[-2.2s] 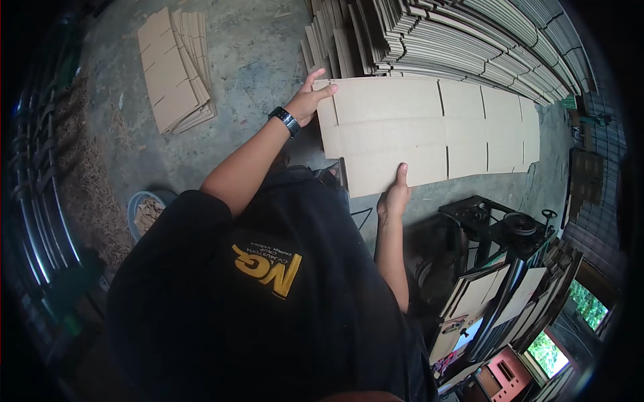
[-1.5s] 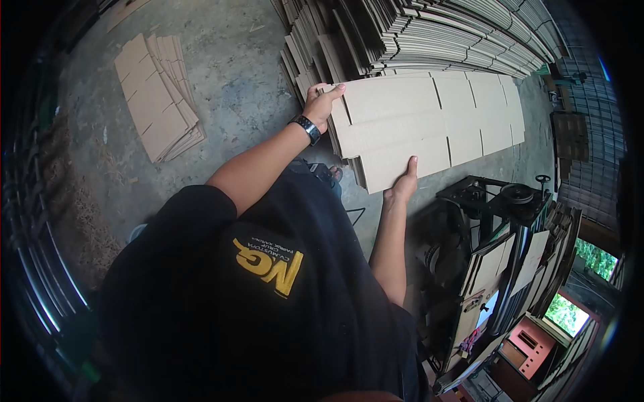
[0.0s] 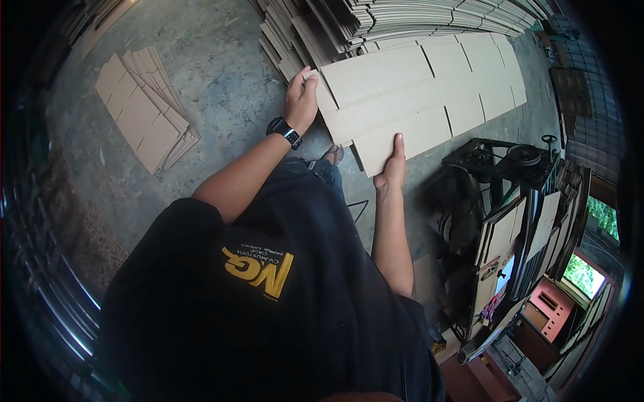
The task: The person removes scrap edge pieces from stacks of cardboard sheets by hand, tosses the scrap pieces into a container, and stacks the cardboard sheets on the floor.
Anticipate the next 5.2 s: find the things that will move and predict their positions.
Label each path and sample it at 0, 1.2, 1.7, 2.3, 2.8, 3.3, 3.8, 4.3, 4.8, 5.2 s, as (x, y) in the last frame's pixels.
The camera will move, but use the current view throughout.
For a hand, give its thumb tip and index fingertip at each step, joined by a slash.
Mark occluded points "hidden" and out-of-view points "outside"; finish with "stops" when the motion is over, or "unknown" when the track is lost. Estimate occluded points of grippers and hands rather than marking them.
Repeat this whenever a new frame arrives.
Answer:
stack of slotted cardboard sheets: (423, 95) (421, 98) (420, 93) (426, 95) (424, 91) (423, 92) (426, 89) (428, 94) (410, 109) (412, 109)
cardboard scrap pieces: hidden (312, 88) (248, 103) (202, 261) hidden hidden hidden hidden hidden hidden
cardboard scrap pieces: hidden hidden hidden hidden hidden hidden (326, 96) (324, 103) (321, 111) (316, 131)
left hand: (311, 76)/(307, 68) (320, 72)/(320, 79) (212, 110)/(220, 109) (193, 272)/(191, 268) (223, 153)/(227, 146) (321, 71)/(320, 76) (312, 71)/(318, 76) (310, 78)/(322, 80) (313, 83)/(328, 83) (294, 109)/(302, 115)
right hand: (401, 135)/(390, 134) (366, 80)/(393, 71) (364, 80)/(392, 72) (366, 76)/(392, 71) (374, 79)/(396, 72) (410, 159)/(426, 163) (343, 66)/(376, 51) (355, 68)/(387, 56) (313, 78)/(331, 74) (314, 83)/(338, 81)

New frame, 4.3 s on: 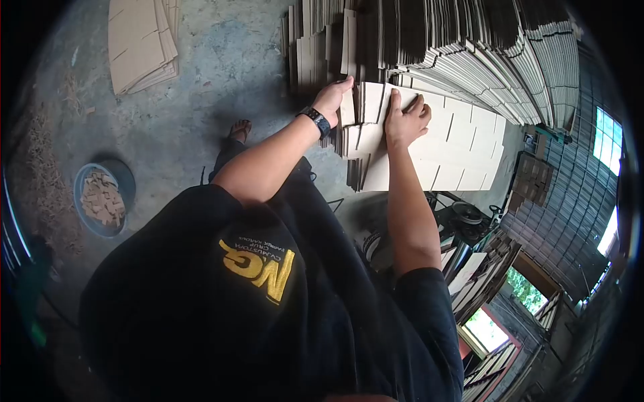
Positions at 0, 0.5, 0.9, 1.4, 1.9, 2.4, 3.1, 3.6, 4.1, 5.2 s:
stack of slotted cardboard sheets: (435, 143) (413, 146) (411, 146) (405, 146) (395, 138) (424, 148) (431, 156) (446, 167) (452, 158) (499, 223)
cardboard scrap pieces: (348, 106) (344, 113) (335, 130) (318, 117) (197, 120) (127, 209) hidden hidden hidden hidden
left hand: (350, 77)/(358, 85) (354, 85)/(365, 92) (329, 100)/(331, 109) (303, 103)/(302, 108) (172, 123)/(176, 125) (110, 214)/(111, 208) (237, 105)/(237, 103) (378, 149)/(350, 109) (371, 153)/(356, 138) unknown
right hand: (396, 93)/(423, 98) (363, 83)/(371, 85) (359, 87)/(372, 93) (357, 78)/(369, 84) (351, 71)/(366, 76) (376, 77)/(384, 76) (424, 209)/(424, 211) (442, 195)/(436, 203) (458, 178)/(447, 173) (495, 292)/(505, 275)

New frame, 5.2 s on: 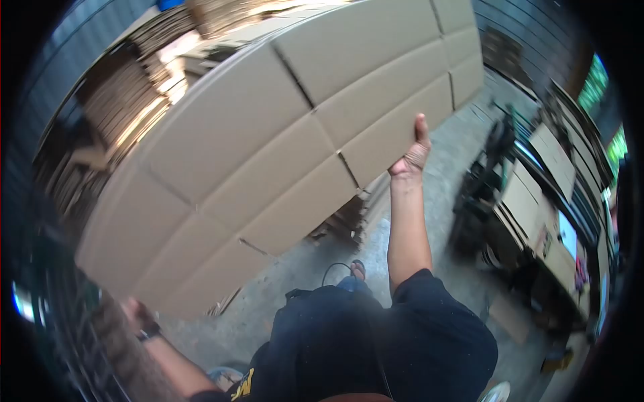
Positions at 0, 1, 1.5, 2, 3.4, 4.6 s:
stack of slotted cardboard sheets: (302, 131) (92, 246) hidden hidden (177, 261) (177, 261)
stack of slotted cardboard sheets: hidden (370, 130) (370, 130) (370, 130) (370, 130) (393, 130)
left hand: (123, 302)/(130, 302) (53, 332)/(49, 313) unknown
right hand: (427, 116)/(409, 105) (233, 134)/(221, 121) unknown

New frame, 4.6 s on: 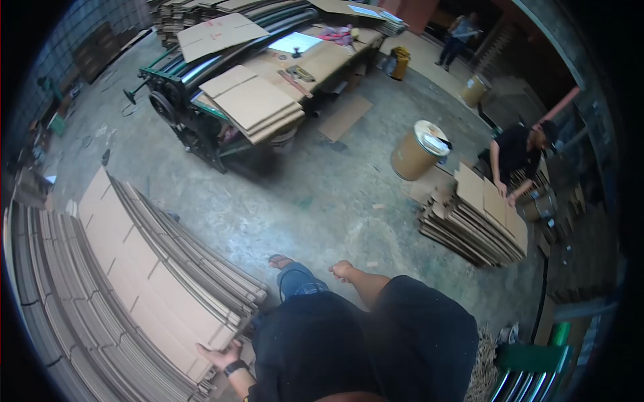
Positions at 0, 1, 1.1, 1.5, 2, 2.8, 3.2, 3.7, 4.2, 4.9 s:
stack of slotted cardboard sheets: (149, 276) (197, 292) (196, 299) (214, 317) (211, 320) (171, 276) (180, 272) (204, 299) (198, 317) (198, 306)
left hand: (194, 344)/(206, 334) (287, 364)/(287, 354) (296, 364)/(296, 356) (298, 368)/(295, 359) (295, 377)/(294, 364) (271, 377)/(278, 367) (264, 377)/(273, 369) (297, 386)/(299, 370) (316, 378)/(305, 358) (272, 347)/(268, 344)
right hand: (329, 270)/(332, 273) (191, 220)/(207, 235) (172, 238)/(179, 259) (181, 271)/(191, 277) (173, 270)/(181, 280) (101, 205)/(109, 197) (102, 207)/(112, 196) (92, 197)/(96, 192) (127, 265)/(119, 254) (194, 270)/(206, 296)

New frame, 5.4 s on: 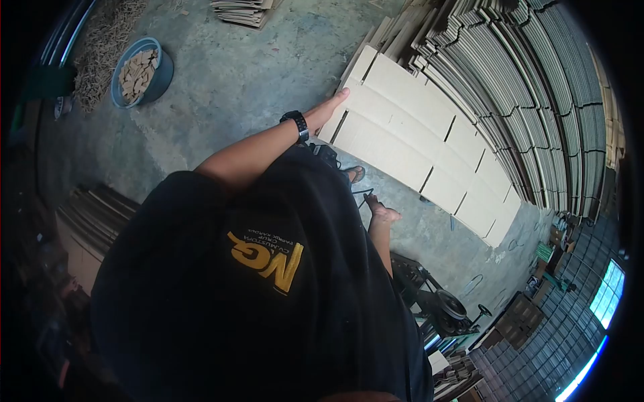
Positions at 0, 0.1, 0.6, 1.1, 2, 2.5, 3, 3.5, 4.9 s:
stack of slotted cardboard sheets: (428, 146) (429, 148) (429, 146) (429, 149) (432, 152) (438, 153) (432, 155) (433, 152) (439, 163)
left hand: (342, 86)/(353, 100) (343, 84)/(352, 101) (391, 51)/(383, 51) (351, 34)/(348, 49) (317, 92)/(319, 112) (385, 63)/(367, 52) (387, 63)/(381, 69) (336, 121)/(333, 130) (349, 152)/(346, 150)
right hand: (401, 216)/(378, 200) (404, 213)/(380, 198) (419, 196)/(388, 180) (422, 183)/(393, 172) (417, 172)/(398, 160) (349, 179)/(350, 173) (317, 165)/(318, 159) (394, 159)/(392, 158) (383, 113)/(405, 106)

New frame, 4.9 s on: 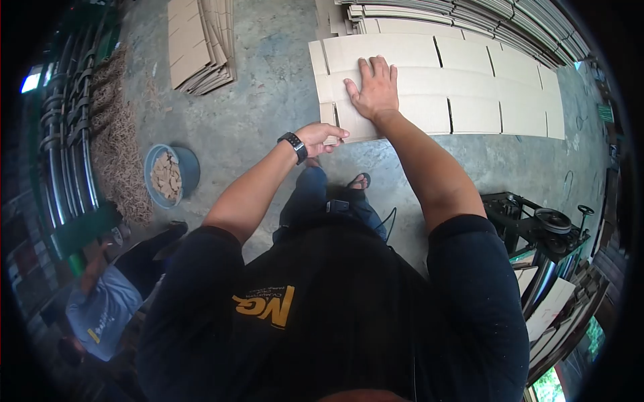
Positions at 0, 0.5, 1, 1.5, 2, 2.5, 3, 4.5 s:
stack of slotted cardboard sheets: (438, 85) (396, 79) (386, 72) (398, 63) (415, 69) (391, 64) (391, 57) (423, 67)
cardboard scrap pieces: (330, 123) (244, 115) (142, 190) hidden hidden hidden hidden hidden
cardboard scrap pieces: hidden hidden hidden (337, 123) (338, 125) (207, 144) hidden hidden
left hand: (349, 134)/(346, 134) (244, 136)/(243, 123) (137, 185)/(148, 189) (285, 136)/(291, 123) (340, 132)/(344, 127) (212, 143)/(214, 141) (153, 135)/(156, 133) (334, 39)/(325, 39)

